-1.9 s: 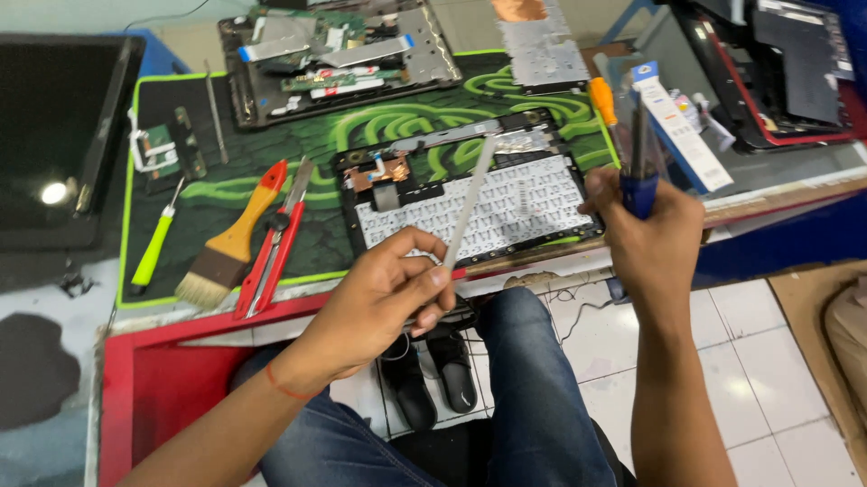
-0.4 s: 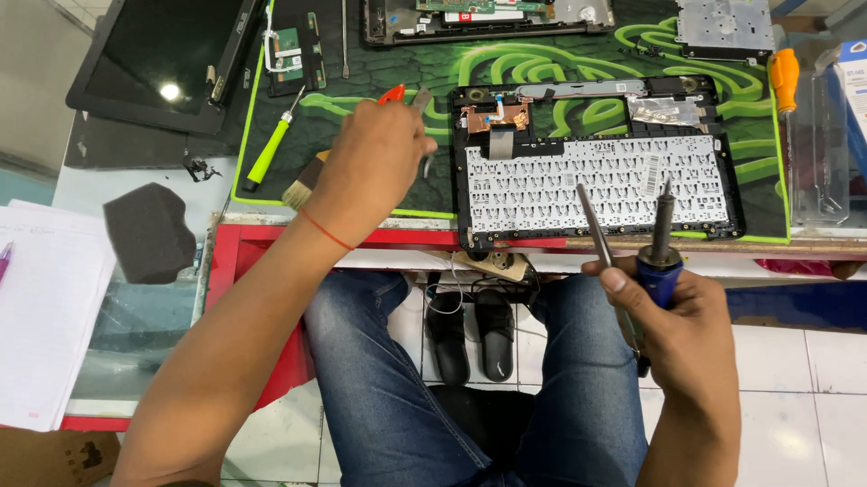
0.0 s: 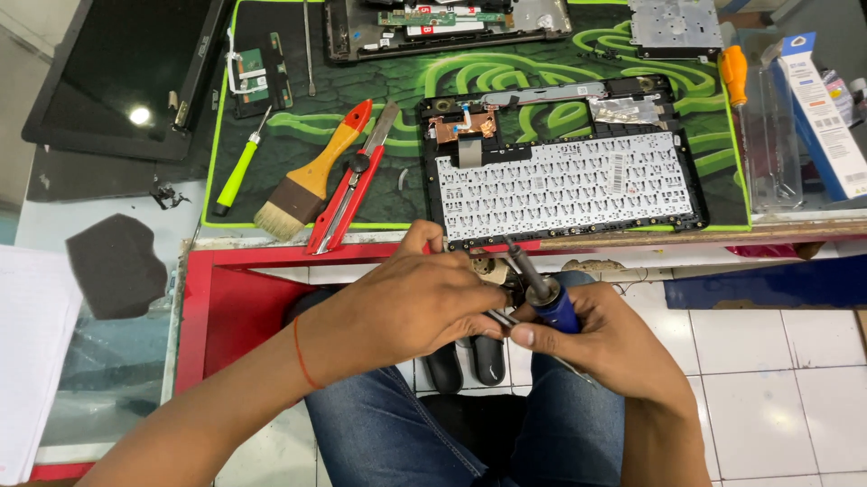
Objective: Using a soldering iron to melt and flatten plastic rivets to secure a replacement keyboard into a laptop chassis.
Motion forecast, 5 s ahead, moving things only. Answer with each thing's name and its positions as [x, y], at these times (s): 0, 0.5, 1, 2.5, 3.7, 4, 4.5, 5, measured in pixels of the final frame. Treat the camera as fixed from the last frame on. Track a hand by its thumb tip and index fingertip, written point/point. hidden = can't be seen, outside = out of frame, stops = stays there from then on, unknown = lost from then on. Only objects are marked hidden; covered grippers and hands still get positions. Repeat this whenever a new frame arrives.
blue soldering iron: [553, 306] [583, 286] [535, 298] [542, 312] [546, 316] [537, 312] [529, 308] [530, 321]
curved metal tweezers: [522, 331] [438, 217] [455, 234] [453, 257] [449, 254] [447, 250] [450, 257] [448, 266]
left hand: [500, 338]/[491, 317] [418, 236]/[431, 253] [427, 254]/[445, 276] [426, 271]/[429, 281] [434, 275]/[454, 271] [430, 274]/[463, 260] [439, 280]/[444, 290] [436, 283]/[434, 295]
right hand: [512, 333]/[500, 324] [583, 299]/[550, 252] [544, 314]/[513, 278] [559, 318]/[516, 321] [558, 325]/[525, 325] [544, 326]/[534, 335] [532, 327]/[533, 315] [545, 335]/[523, 338]

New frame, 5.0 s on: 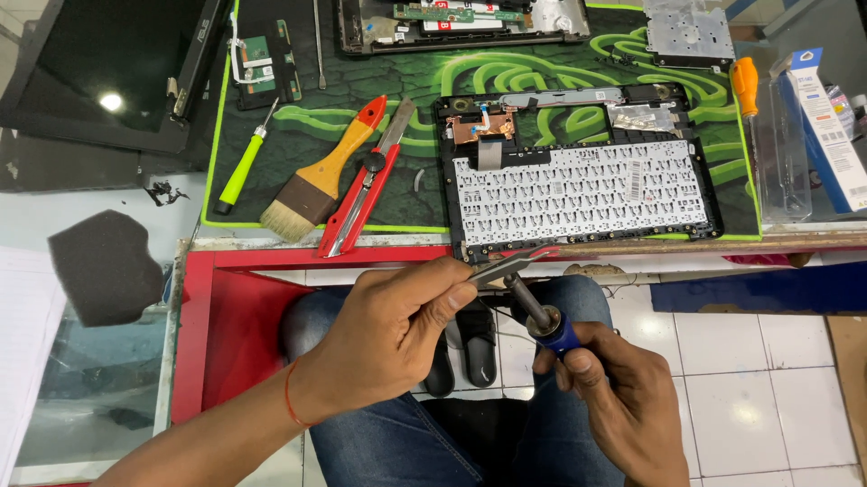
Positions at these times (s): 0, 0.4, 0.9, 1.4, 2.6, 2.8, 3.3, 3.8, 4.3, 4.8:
blue soldering iron: [553, 331] [558, 343] [558, 342] [561, 342] [557, 344] [560, 341] [559, 347] [562, 348] [561, 345] [561, 340]
curved metal tweezers: [481, 276] [488, 284] [489, 286] stops
left hand: [470, 294]/[464, 306] [474, 306]/[476, 296] [476, 307]/[475, 296] [474, 309]/[474, 292] [473, 306]/[481, 285] [472, 306]/[475, 287] [477, 311]/[480, 292] [478, 313]/[472, 307] [479, 316]/[473, 304] [473, 313]/[484, 288]
right hand: [572, 346]/[542, 348] [553, 366]/[569, 361] [573, 360]/[551, 360] [591, 343]/[550, 370] [536, 382]/[566, 341] [579, 359]/[543, 361] [575, 364]/[550, 389] [578, 364]/[553, 376] [577, 361]/[552, 364] [581, 359]/[557, 339]

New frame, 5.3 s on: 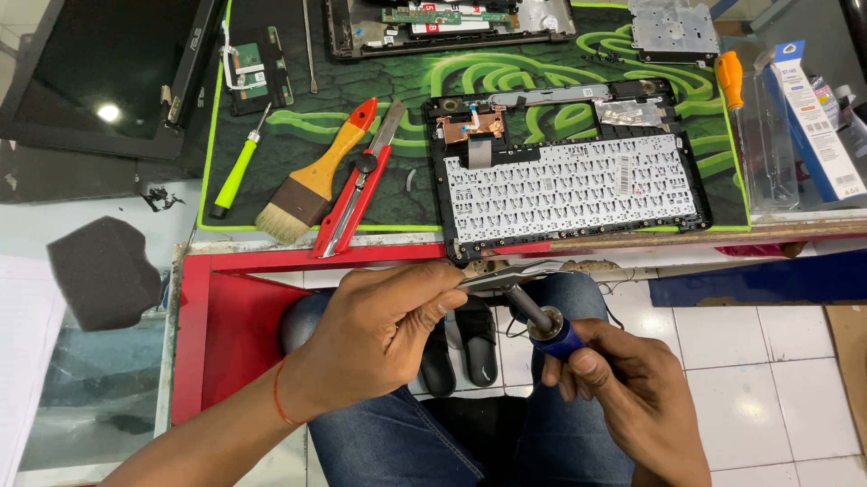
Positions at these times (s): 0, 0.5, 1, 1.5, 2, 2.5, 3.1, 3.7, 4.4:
blue soldering iron: [554, 334] [555, 331] [627, 296] [596, 295] [588, 293] [602, 296] [562, 299] [553, 301] [540, 308]
curved metal tweezers: [480, 281] [478, 281] [444, 228] [499, 325] [522, 349] [558, 359] [532, 359] [529, 364] [528, 369]
small curved plastic tip cap: [409, 179] [409, 179] [409, 179] [409, 179] hidden hidden [477, 279] [483, 288] [481, 301]
left hand: [461, 302]/[467, 278] [461, 300]/[466, 285] [438, 254]/[450, 262] [502, 348]/[477, 343] [418, 190]/[409, 170] [428, 205]/[422, 210] [468, 281]/[470, 272] [473, 285]/[474, 280] [470, 289]/[466, 311]
right hand: [574, 351]/[545, 345] [560, 355]/[557, 338] [629, 323]/[604, 307] [511, 300]/[524, 284] [533, 296]/[523, 283] [546, 300]/[530, 305] [510, 308]/[501, 307] [502, 314]/[496, 307] [487, 321]/[486, 314]

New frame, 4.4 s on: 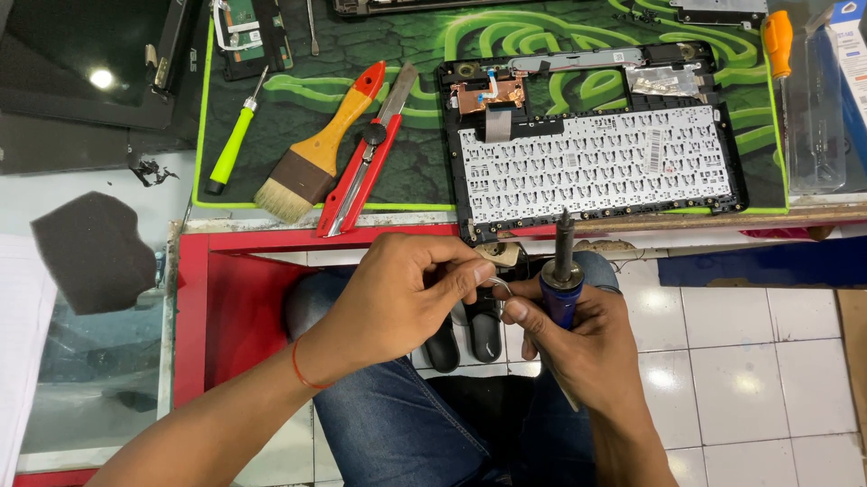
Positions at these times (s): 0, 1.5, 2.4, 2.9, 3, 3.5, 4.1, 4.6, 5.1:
blue soldering iron: [561, 291] [556, 248] outside [650, 283] [640, 286] [640, 289] [649, 293] [650, 287] [609, 284]
curved metal tweezers: [546, 354] [504, 285] [484, 264] [541, 303] [531, 310] [525, 303] [509, 288] [512, 291] [457, 246]
clear plastic blister tray: [816, 126] [816, 126] outside [524, 285] [509, 288] [515, 292] [513, 287] [515, 290] [461, 246]
left hand: [488, 271]/[482, 295] [509, 320]/[494, 323] [485, 280]/[492, 262] [517, 313]/[539, 306] [504, 305]/[525, 303] [497, 294]/[520, 292] [477, 257]/[474, 193] [479, 262]/[477, 254] [496, 286]/[498, 275]
right hand: [504, 305]/[502, 296] [512, 268]/[512, 270] [857, 163]/[854, 211] [605, 298]/[589, 291] [597, 304]/[575, 297] [605, 318]/[577, 299] [593, 322]/[586, 310] [594, 318]/[589, 309] [540, 301]/[535, 278]

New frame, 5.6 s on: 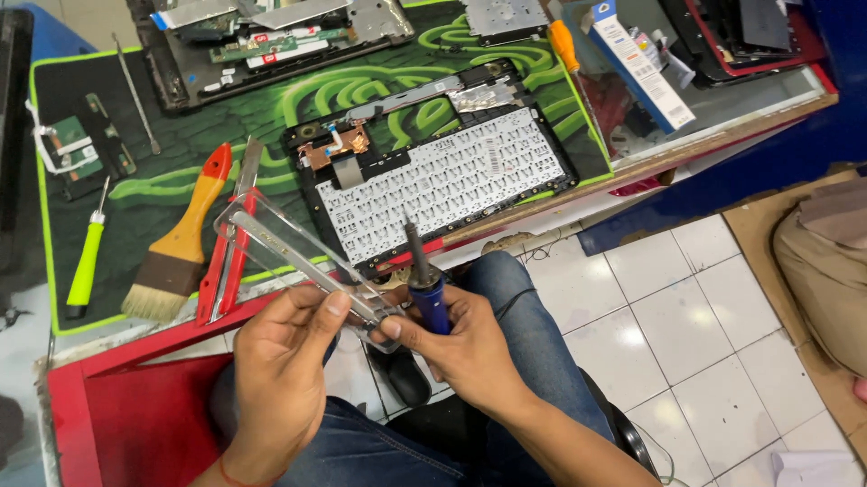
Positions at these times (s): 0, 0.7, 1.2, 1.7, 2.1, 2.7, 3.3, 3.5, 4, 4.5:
blue soldering iron: [429, 298] [678, 66] [612, 245] [573, 283] [566, 290] [557, 318] [542, 369] [535, 365] [551, 343] [563, 354]
curved metal tweezers: [301, 262] [364, 263] [338, 272] [301, 330] [312, 343] [358, 401] hidden hidden hidden hidden
clear plastic blister tray: [306, 261] [359, 276] [330, 273] [304, 321] [310, 335] [365, 393] [411, 435] [437, 418] hidden hidden
blue and white cardboard box: [642, 68] [630, 57] [548, 249] [527, 309] [519, 322] [515, 362] [510, 411] [506, 402] [514, 385] [532, 388]
left hand: [340, 300]/[337, 296] [358, 318]/[359, 296] [305, 298]/[300, 283] [258, 333]/[268, 335] [257, 354]/[267, 346] [281, 394]/[236, 446] [358, 434]/[349, 468] [397, 414]/[389, 449] [475, 383]/[468, 373] [497, 378]/[505, 342]
right hand: [384, 320]/[385, 302] [634, 96]/[668, 90] [601, 280]/[578, 265] [586, 317]/[560, 295] [575, 334]/[548, 322] [569, 364]/[532, 361] [562, 417]/[523, 403] [555, 411]/[502, 399] [560, 384]/[527, 374] [569, 403]/[526, 367]

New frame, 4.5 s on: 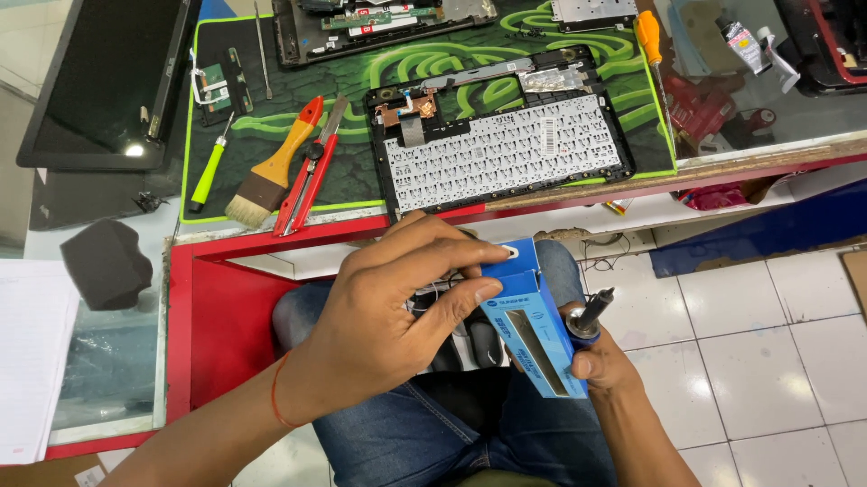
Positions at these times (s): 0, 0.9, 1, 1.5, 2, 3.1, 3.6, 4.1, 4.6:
blue soldering iron: [583, 326] [576, 325] [575, 321] [702, 269] [773, 265] [316, 215] [308, 175] [320, 139] [330, 163]
blue and white cardboard box: [532, 325] [528, 323] [527, 317] [664, 135] [771, 75] hidden hidden hidden hidden
left hand: [491, 283]/[505, 257] [502, 283]/[519, 272] [505, 264]/[511, 279] [670, 70]/[637, 117] [760, 53]/[779, 24] [259, 195]/[282, 211] [289, 182]/[294, 191] [329, 158]/[312, 147] [320, 163]/[309, 182]
right hand: [577, 370]/[545, 332] [570, 363]/[545, 337] [571, 354]/[531, 333] [678, 265]/[651, 258] [759, 279]/[722, 250] [384, 84]/[390, 82] [407, 148]/[396, 131] [411, 152]/[390, 141] [444, 143]/[396, 142]

